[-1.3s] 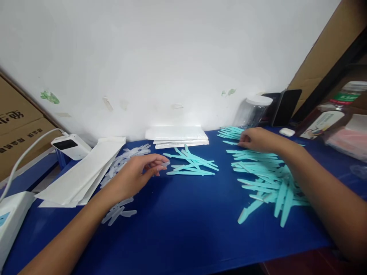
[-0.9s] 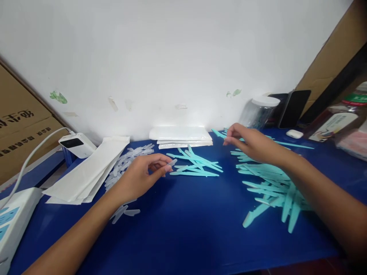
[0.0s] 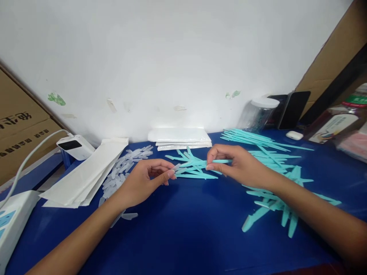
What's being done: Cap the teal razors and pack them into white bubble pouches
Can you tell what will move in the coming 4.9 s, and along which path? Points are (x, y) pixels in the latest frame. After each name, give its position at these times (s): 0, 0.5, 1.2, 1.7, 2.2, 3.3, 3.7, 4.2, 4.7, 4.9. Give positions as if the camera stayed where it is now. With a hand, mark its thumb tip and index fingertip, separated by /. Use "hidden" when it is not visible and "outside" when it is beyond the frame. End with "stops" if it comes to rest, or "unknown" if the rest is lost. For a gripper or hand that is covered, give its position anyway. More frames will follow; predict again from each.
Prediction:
white bubble pouch: (88, 172) (88, 172) (88, 172) (88, 172) (102, 166) (144, 147) (150, 152) (152, 151) (152, 151) (153, 154)
clear razor cap: (176, 167) (178, 168) (183, 176) hidden hidden hidden hidden hidden hidden hidden
teal razor: (211, 162) (208, 163) (205, 170) (202, 165) hidden hidden hidden hidden hidden hidden
bunch of capped teal razors: hidden hidden hidden hidden (192, 175) (194, 182) (195, 181) (194, 181) (196, 181) (207, 156)
left hand: (177, 172)/(177, 171) (179, 174)/(178, 174) (183, 178)/(183, 180) (138, 152)/(129, 147) (124, 158)/(102, 146) (150, 156)/(140, 133) (152, 163)/(150, 136) (152, 163)/(152, 136) (151, 163)/(150, 136) (152, 165)/(153, 138)
right hand: (206, 168)/(210, 167) (207, 167)/(211, 168) (204, 174)/(207, 175) (202, 167)/(198, 167) (200, 180)/(198, 170) (202, 184)/(208, 184) (203, 184)/(207, 186) (200, 184)/(206, 185) (204, 181)/(212, 185) (215, 164)/(224, 168)

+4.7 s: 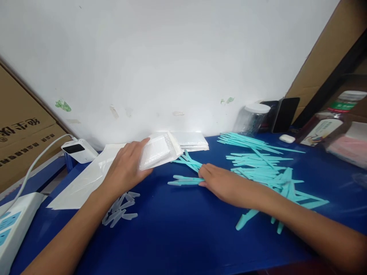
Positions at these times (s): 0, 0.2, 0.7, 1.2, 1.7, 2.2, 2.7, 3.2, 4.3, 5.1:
white bubble pouch: (151, 154) (153, 156) (164, 165) (165, 165) (166, 154) (168, 152) (147, 138) (152, 142) (156, 145) (155, 145)
bunch of capped teal razors: (193, 182) (203, 159) (201, 162) (199, 164) (194, 142) hidden hidden hidden hidden hidden
bunch of capped teal razors: hidden hidden hidden hidden hidden hidden (188, 168) (192, 179) stops
left hand: (150, 165)/(151, 140) (152, 167)/(153, 142) (160, 173)/(167, 148) (162, 174)/(169, 150) (169, 167)/(158, 143) (172, 168)/(160, 145) (149, 157)/(139, 133) (149, 160)/(143, 135) (152, 163)/(146, 136) (150, 163)/(146, 137)
right hand: (200, 182)/(209, 186) (211, 165)/(219, 170) (210, 165)/(217, 172) (207, 166)/(214, 172) (217, 157)/(216, 133) (193, 170)/(198, 160) (203, 166)/(202, 169) (204, 180)/(205, 179) (197, 174)/(198, 173) (195, 180)/(202, 182)

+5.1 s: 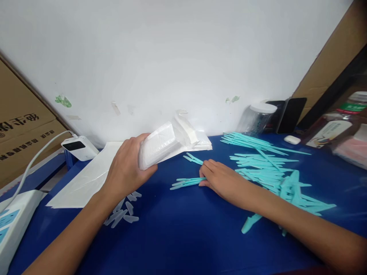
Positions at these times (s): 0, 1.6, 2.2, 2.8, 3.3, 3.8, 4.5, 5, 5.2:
white bubble pouch: (161, 145) hidden (190, 162) (168, 146) (171, 149) (179, 153) (130, 121) (184, 156) (195, 163)
capped teal razor: (196, 159) (196, 159) (216, 141) (237, 121) (214, 138) (215, 146) hidden hidden hidden
capped teal razor: (193, 161) (193, 161) (206, 145) (217, 132) (209, 144) (213, 152) hidden hidden hidden
right hand: (199, 181)/(206, 183) (221, 146)/(218, 147) (212, 164)/(213, 165) (239, 124)/(243, 130) (221, 139)/(222, 145) (218, 146)/(216, 150) (229, 143)/(221, 140) (192, 189)/(189, 179) (192, 187)/(189, 186)

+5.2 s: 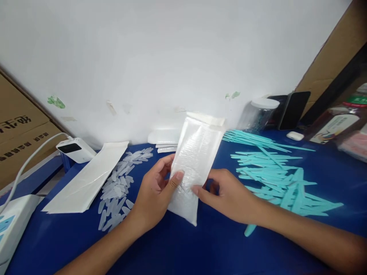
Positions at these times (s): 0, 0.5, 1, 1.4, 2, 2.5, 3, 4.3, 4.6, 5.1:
white bubble pouch: (194, 164) (175, 169) (189, 157) stops
clear razor cap: (148, 206) (148, 206) (148, 206) (154, 208) (170, 177) (171, 170) (174, 169) (177, 173) (182, 178) (201, 139)
teal razor: hidden hidden hidden hidden (248, 158) (241, 147) (226, 171) (211, 166) (207, 173) (218, 146)
left hand: (184, 171)/(181, 156) (184, 178)/(187, 172) (159, 164)/(156, 157) (157, 208)/(156, 203) (171, 176)/(170, 179) (174, 169)/(174, 169) (174, 168)/(174, 168) (177, 173)/(177, 170) (181, 178)/(181, 174) (147, 162)/(146, 159)
right hand: (191, 189)/(188, 188) (195, 190)/(202, 190) (205, 159)/(201, 154) (236, 142)/(237, 145) (244, 159)/(248, 159) (231, 136)/(233, 138) (216, 167)/(217, 164) (211, 169)/(213, 171) (205, 177)/(207, 177) (218, 148)/(219, 155)

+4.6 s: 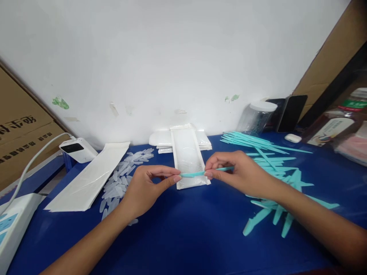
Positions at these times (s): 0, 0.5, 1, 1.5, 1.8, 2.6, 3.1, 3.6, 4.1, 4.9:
clear razor cap: (183, 175) (201, 139) (220, 129) hidden hidden hidden hidden hidden hidden hidden
teal razor: (206, 172) (218, 146) (234, 135) (244, 146) (236, 148) (219, 159) (216, 163) (203, 174) (235, 138) (232, 141)
clear razor cap: hidden hidden (146, 162) (157, 158) (163, 158) (179, 174) (182, 176) (186, 180) hidden hidden
teal razor: hidden hidden (243, 160) (244, 160) (238, 156) (209, 171) (208, 173) (205, 181) (234, 142) (231, 144)
teal razor: hidden hidden hidden hidden hidden hidden hidden hidden (242, 162) (228, 151)
left hand: (182, 177)/(181, 173) (149, 162)/(147, 159) (149, 162)/(147, 164) (156, 161)/(158, 162) (162, 160)/(163, 158) (178, 175)/(179, 173) (181, 179)/(182, 178) (185, 179)/(187, 175) (156, 167)/(155, 164) (148, 162)/(147, 164)
right hand: (205, 175)/(207, 176) (218, 148)/(219, 155) (229, 137)/(233, 144) (243, 159)/(247, 161) (234, 156)/(242, 159) (209, 173)/(211, 173) (208, 175)/(210, 177) (198, 190)/(199, 188) (231, 147)/(237, 151) (224, 151)/(231, 153)

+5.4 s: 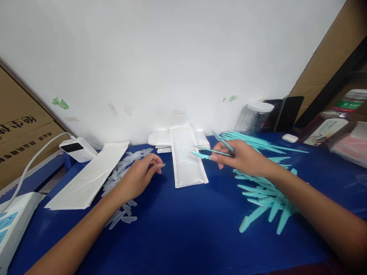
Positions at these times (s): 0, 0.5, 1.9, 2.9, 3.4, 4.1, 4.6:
teal razor: (226, 144) (219, 156) (222, 142) (246, 136) (257, 141) (233, 138) (222, 152)
teal razor: (220, 153) (210, 167) (220, 143) (244, 139) (255, 143) (229, 141) (216, 155)
clear razor cap: (162, 165) (177, 173) hidden hidden hidden hidden hidden
teal razor: (211, 158) (204, 172) (221, 146) (242, 142) (252, 146) (223, 144) (211, 160)
clear razor cap: hidden hidden hidden (149, 161) (163, 163) (168, 161) (177, 169)
teal razor: hidden hidden hidden (262, 158) (261, 156) (217, 152) (204, 169)
left hand: (162, 164)/(161, 166) (176, 175)/(176, 176) (168, 169)/(166, 161) (153, 164)/(150, 167) (163, 165)/(161, 161) (167, 164)/(169, 161) (174, 172)/(177, 169)
right hand: (209, 160)/(217, 162) (205, 178)/(204, 177) (214, 148)/(213, 157) (247, 145)/(252, 145) (256, 155)/(267, 156) (220, 152)/(230, 156) (208, 173)/(214, 174)

